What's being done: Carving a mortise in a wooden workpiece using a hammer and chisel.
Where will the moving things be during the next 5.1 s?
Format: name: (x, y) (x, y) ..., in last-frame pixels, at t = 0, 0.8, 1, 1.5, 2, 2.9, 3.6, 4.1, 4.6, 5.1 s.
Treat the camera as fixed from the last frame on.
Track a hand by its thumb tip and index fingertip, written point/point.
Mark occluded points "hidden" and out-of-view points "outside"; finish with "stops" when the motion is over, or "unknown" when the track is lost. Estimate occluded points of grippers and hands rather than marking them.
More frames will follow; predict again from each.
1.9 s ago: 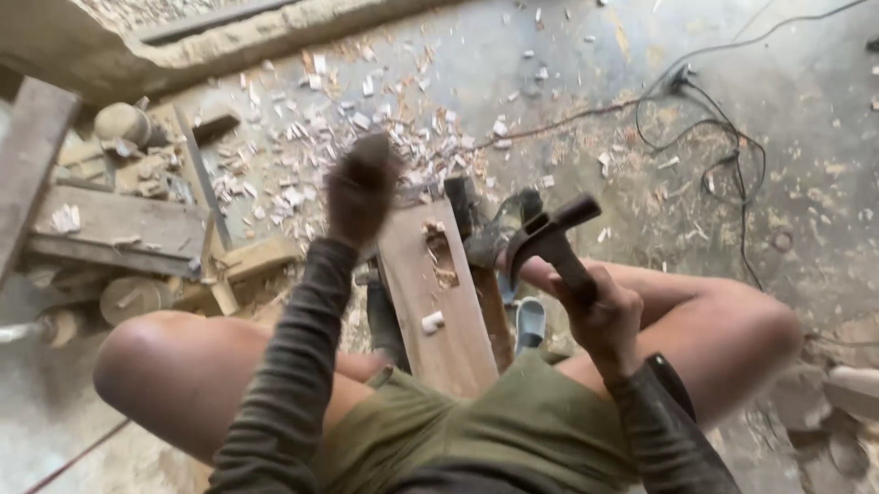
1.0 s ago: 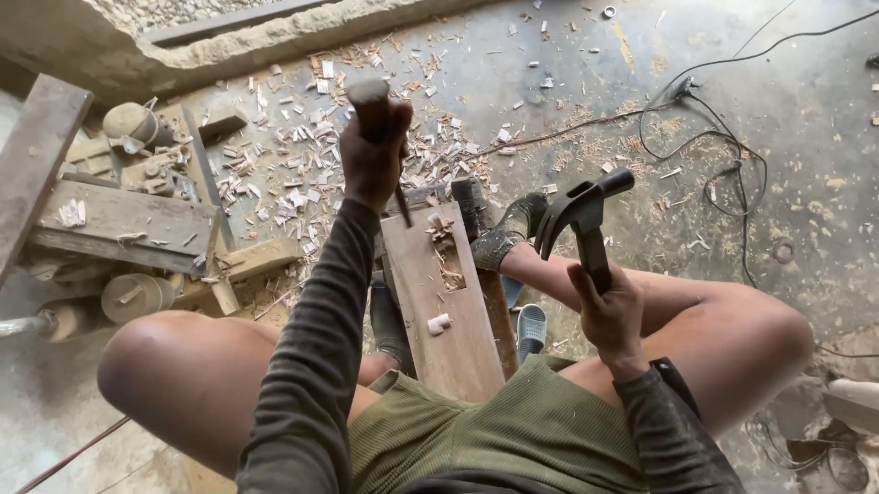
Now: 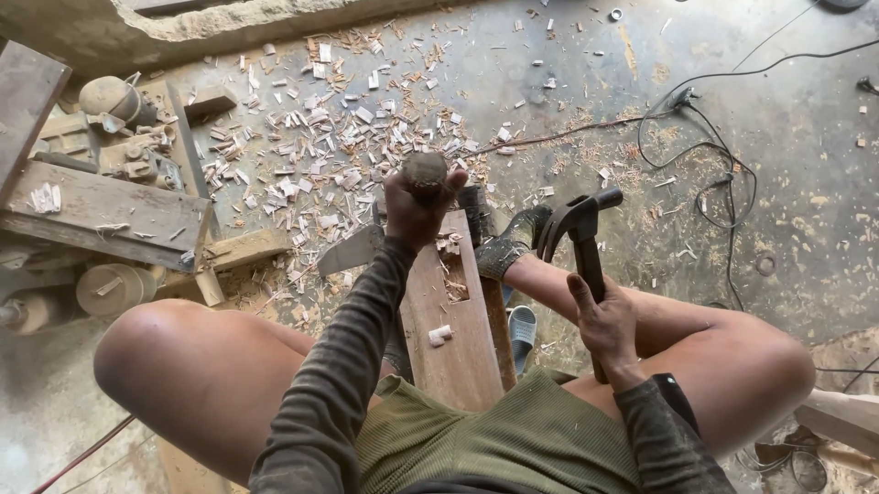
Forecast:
claw hammer: (585, 251) (573, 248) (572, 247) (562, 246) (596, 168) (551, 253) (560, 276) (545, 273) (718, 130) (661, 169)
narrow chisel with brown wooden handle: (427, 184) (427, 186) (425, 178) (450, 192) (447, 187) (462, 264) (429, 207) (436, 206) (444, 201) (442, 198)
left hand: (460, 179)/(449, 178) (458, 181)/(450, 193) (458, 171)/(451, 177) (483, 183)/(468, 179) (480, 180)/(462, 169) (481, 246)/(465, 254) (467, 187)/(451, 201) (472, 191)/(456, 204) (476, 193)/(464, 196) (473, 197)/(467, 189)
right hand: (576, 282)/(575, 294) (565, 280)/(567, 278) (564, 280)/(568, 294) (558, 279)/(558, 282) (537, 227)/(543, 217) (543, 280)/(544, 287) (553, 293)/(541, 307) (537, 293)/(532, 311) (545, 251)/(575, 214) (511, 310)/(567, 253)

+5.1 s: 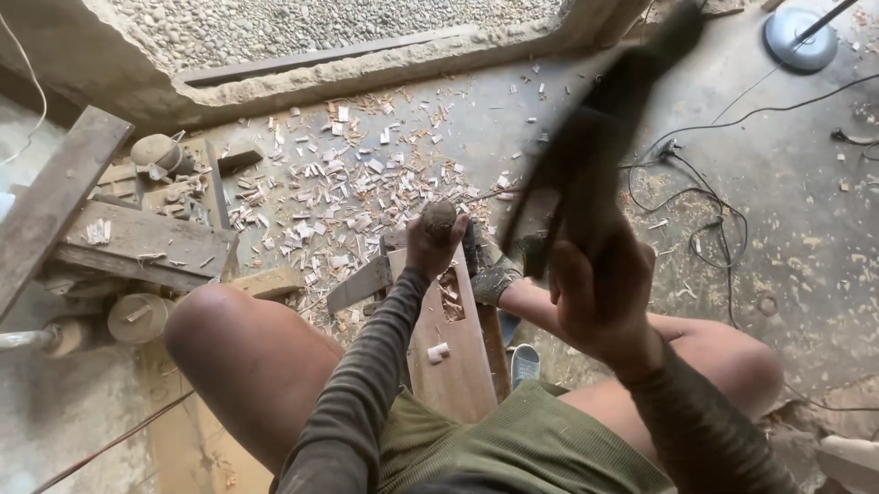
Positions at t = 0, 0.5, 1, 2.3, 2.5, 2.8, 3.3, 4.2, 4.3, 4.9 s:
claw hammer: (593, 165) (531, 288) (554, 309) (529, 306) (525, 306) (520, 305) (525, 289) (485, 250) (490, 244) (546, 300)
narrow chisel with brown wooden handle: (439, 225) (404, 232) (433, 238) (421, 230) (422, 233) (420, 234) (427, 239) (445, 246) (450, 245) (431, 239)
left hand: (466, 223)/(461, 217) (433, 216)/(428, 234) (465, 223)/(453, 237) (451, 213)/(443, 229) (454, 217)/(442, 234) (452, 218)/(444, 234) (459, 222)/(447, 235) (471, 226)/(465, 224) (476, 244)/(468, 242) (468, 225)/(451, 242)
right hand: (491, 281)/(533, 234) (524, 316)/(520, 315) (547, 317)/(541, 339) (523, 315)/(519, 336) (518, 315)/(515, 338) (515, 317)/(512, 337) (519, 308)/(515, 324) (497, 280)/(516, 276) (496, 276)/(514, 284) (536, 317)/(531, 335)

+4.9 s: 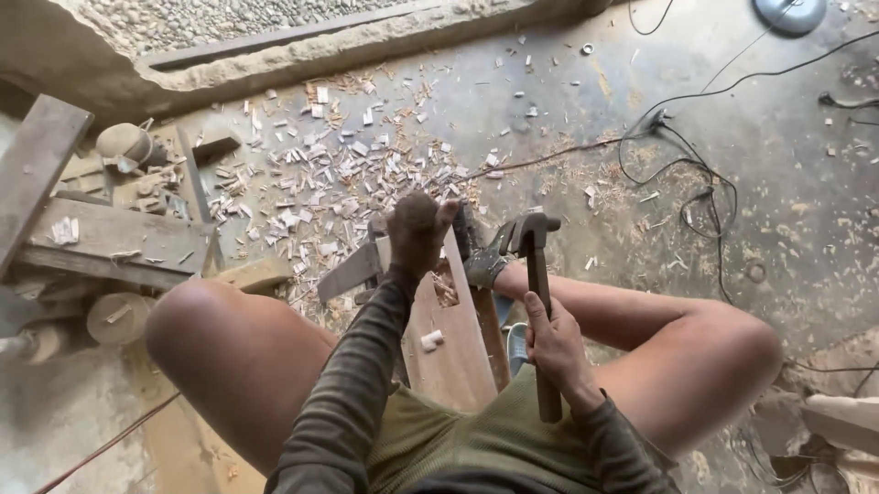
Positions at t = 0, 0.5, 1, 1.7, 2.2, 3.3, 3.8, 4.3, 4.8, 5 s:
claw hammer: (538, 279) (534, 245) (473, 249) (524, 302) (547, 286) (506, 285) (516, 277) (568, 253) (532, 394) (547, 406)
narrow chisel with brown wooden handle: (416, 222) (426, 217) (427, 242) (512, 312) (528, 323) (493, 336) (463, 324) (463, 324) (458, 325) (459, 318)
left hand: (454, 206)/(438, 225) (455, 205)/(446, 214) (448, 221)/(443, 208) (534, 337)/(544, 319) (448, 263)/(442, 226) (495, 333)/(475, 314) (470, 327)/(476, 326) (458, 317)/(477, 320) (451, 308)/(467, 314) (451, 306)/(468, 312)
right hand: (529, 297)/(525, 315) (532, 280)/(520, 288) (488, 282)/(502, 283) (531, 284)/(504, 283) (530, 294)/(517, 305) (492, 305)/(493, 310) (496, 298)/(500, 299) (562, 299)/(552, 290) (533, 391)/(550, 373) (529, 388)/(543, 375)

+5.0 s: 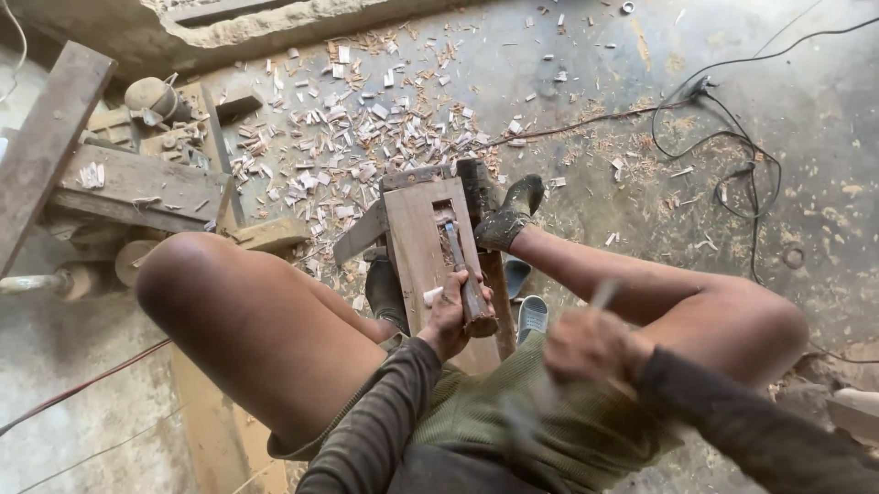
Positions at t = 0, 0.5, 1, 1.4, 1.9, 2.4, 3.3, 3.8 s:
claw hammer: (549, 377) (514, 320) (554, 344) (543, 346) (539, 354) (519, 331) (529, 318) (556, 327)
narrow chisel with brown wooden handle: (470, 285) (467, 268) (479, 304) (469, 292) (468, 294) (457, 274) (455, 239) (464, 300)
left hand: (462, 273)/(478, 281) (464, 258)/(478, 263) (487, 305)/(495, 316) (469, 285)/(484, 292) (465, 285)/(480, 292) (465, 282)/(477, 290) (441, 211)/(455, 216) (469, 291)/(476, 301)
right hand: (533, 358)/(549, 346) (534, 319)/(549, 312) (549, 364)/(575, 344) (538, 362)/(563, 340) (534, 367)/(559, 343) (529, 353)/(558, 335) (531, 327)/(559, 317) (547, 343)/(580, 336)

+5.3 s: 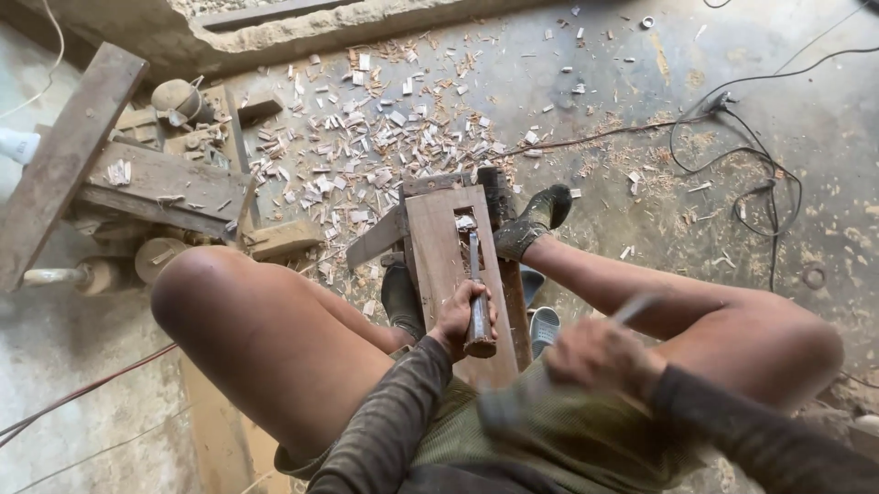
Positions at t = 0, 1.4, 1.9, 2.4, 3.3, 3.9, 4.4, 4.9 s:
claw hammer: (549, 377) (553, 353) (553, 356) (550, 370) (539, 298) (635, 238) (630, 232) (614, 238)
narrow chisel with brown wooden handle: (478, 299) (493, 267) (490, 291) (483, 287) (477, 236) (497, 217) (410, 100) (465, 203)
left hand: (480, 286)/(490, 296) (493, 247)/(503, 255) (493, 294)/(504, 300) (479, 281)/(489, 288) (469, 217)/(478, 222) (477, 248)/(478, 215) (417, 110)/(389, 106) (468, 216)/(454, 183)
right hand: (537, 362)/(558, 351) (556, 354)/(581, 340) (551, 364)/(577, 349) (539, 358)/(568, 342) (542, 307)/(555, 300) (616, 255)/(620, 260) (611, 248)/(612, 256) (595, 257)/(598, 259)

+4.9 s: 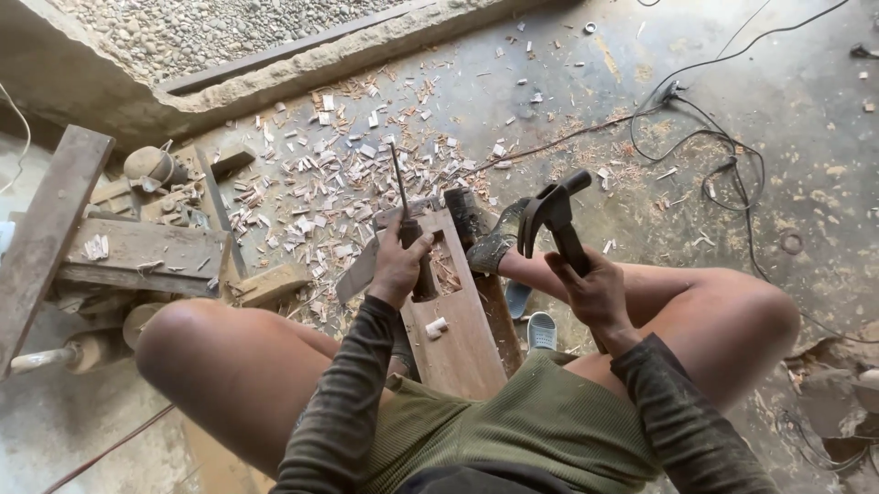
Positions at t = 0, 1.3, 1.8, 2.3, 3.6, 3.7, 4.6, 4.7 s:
claw hammer: (566, 236) (538, 242) (496, 242) (502, 235) (534, 143) (528, 147) (456, 224) (457, 192)
narrow chisel with brown wooden handle: (409, 226) (479, 252) (464, 273) (478, 290) (478, 290) (478, 290) hidden hidden
wide chisel with dark handle: (460, 215) (461, 205) (414, 134) (375, 179) (423, 219) (425, 223) (423, 237) (425, 230)
left hand: (427, 237)/(410, 208) (463, 199)/(461, 202) (433, 121)/(406, 73) (398, 165)/(375, 144) (448, 222)/(430, 197) (449, 228)/(431, 203) (448, 236)/(436, 219) (449, 234)/(435, 217)
right hand: (551, 257)/(556, 259) (505, 261)/(516, 262) (476, 258)/(484, 261) (482, 255)/(487, 257) (508, 159)/(516, 165) (503, 167)/(512, 173) (456, 250)/(465, 253) (463, 228)/(471, 233)

